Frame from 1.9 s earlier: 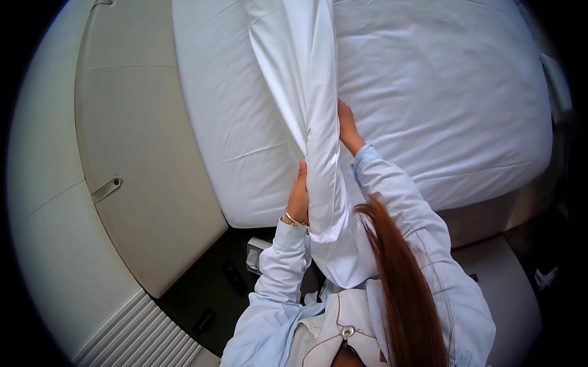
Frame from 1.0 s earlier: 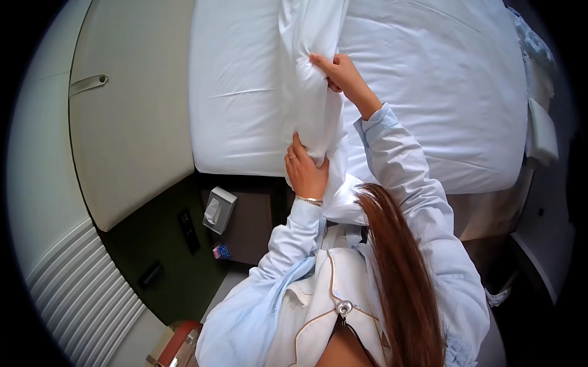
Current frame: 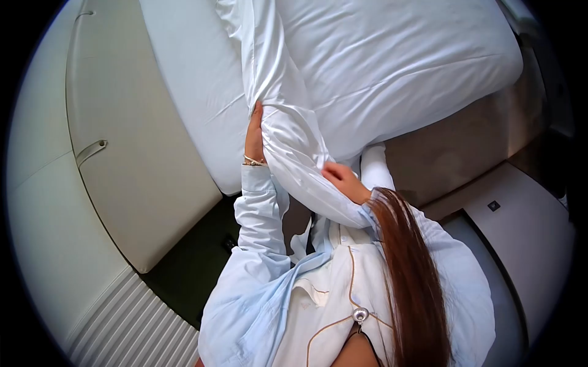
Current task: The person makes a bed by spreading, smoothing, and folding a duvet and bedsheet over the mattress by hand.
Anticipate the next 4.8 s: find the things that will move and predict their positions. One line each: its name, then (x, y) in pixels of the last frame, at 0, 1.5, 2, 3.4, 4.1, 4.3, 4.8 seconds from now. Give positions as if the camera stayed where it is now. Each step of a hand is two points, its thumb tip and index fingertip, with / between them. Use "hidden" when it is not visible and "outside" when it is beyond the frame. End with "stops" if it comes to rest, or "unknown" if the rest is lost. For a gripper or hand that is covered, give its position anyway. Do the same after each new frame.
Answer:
white duvet: (335, 78) (330, 64) (312, 72) (252, 97) (248, 126) (222, 99) (245, 26)
left hand: (259, 102)/(283, 101) (317, 164)/(308, 167) (306, 175)/(308, 175) (258, 206)/(250, 200) (297, 224)/(280, 222) (297, 239)/(283, 242) (289, 236)/(279, 240)
right hand: (327, 172)/(329, 178) (346, 160)/(347, 151) (297, 195)/(303, 183) (198, 72)/(184, 82) (212, 84)/(204, 83) (205, 79)/(192, 83) (253, 75)/(262, 74)

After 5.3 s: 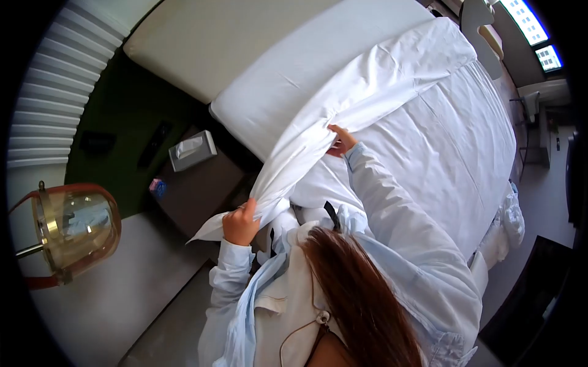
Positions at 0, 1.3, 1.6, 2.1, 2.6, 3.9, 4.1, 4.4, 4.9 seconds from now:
white duvet: (390, 128) (425, 135) (427, 131) (429, 123) (427, 121) (318, 183) (308, 181) (298, 181) (308, 197)
left hand: (257, 214)/(253, 203) (347, 124)/(343, 125) (364, 175)/(376, 150) (334, 153)/(337, 140) (339, 167)/(329, 142) (195, 164)/(201, 149) (189, 160)/(196, 148) (174, 133)/(183, 121) (175, 133)/(182, 119)
right hand: (331, 124)/(328, 129) (365, 130)/(353, 125) (364, 125)/(354, 121) (372, 137)/(374, 127) (368, 120)/(369, 116) (286, 231)/(280, 232) (284, 221)/(274, 218) (296, 239)/(289, 229) (306, 281)/(301, 275)

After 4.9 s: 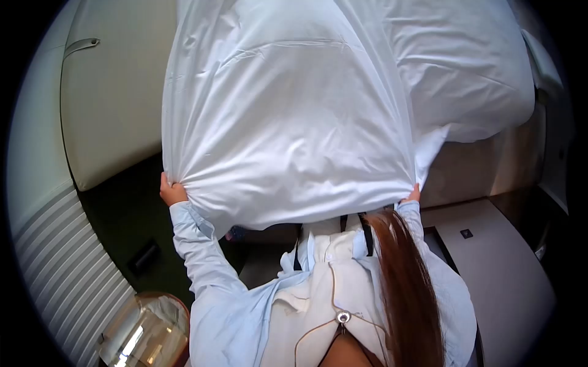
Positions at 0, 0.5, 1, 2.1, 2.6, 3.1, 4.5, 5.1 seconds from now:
white duvet: (331, 96) (327, 112) (325, 110) (339, 106) (353, 37) (385, 44) (378, 72) (382, 53)
left hand: (170, 185)/(163, 170) (176, 176)/(176, 178) (205, 185)/(197, 178) (245, 206)/(246, 197) (284, 218)/(273, 213) (364, 182)/(358, 172) (310, 152)/(295, 142) (312, 150)/(303, 151)
right hand: (421, 179)/(413, 177) (428, 181)/(419, 178) (374, 174)/(361, 173) (392, 168)/(392, 169) (277, 77)/(280, 84) (406, 81)/(415, 77) (388, 137)/(399, 126) (387, 141)/(392, 138)

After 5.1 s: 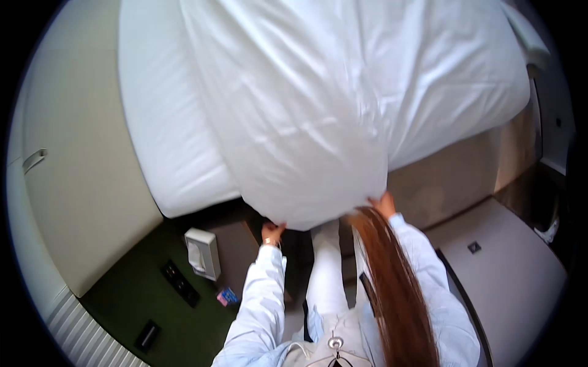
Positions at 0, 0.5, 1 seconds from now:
white duvet: (349, 92) (357, 36) (442, 69)
left hand: (285, 222)/(277, 222) (295, 214)/(283, 206) (312, 210)/(310, 218)
right hand: (368, 200)/(375, 193) (397, 225)/(405, 213) (444, 230)/(439, 226)

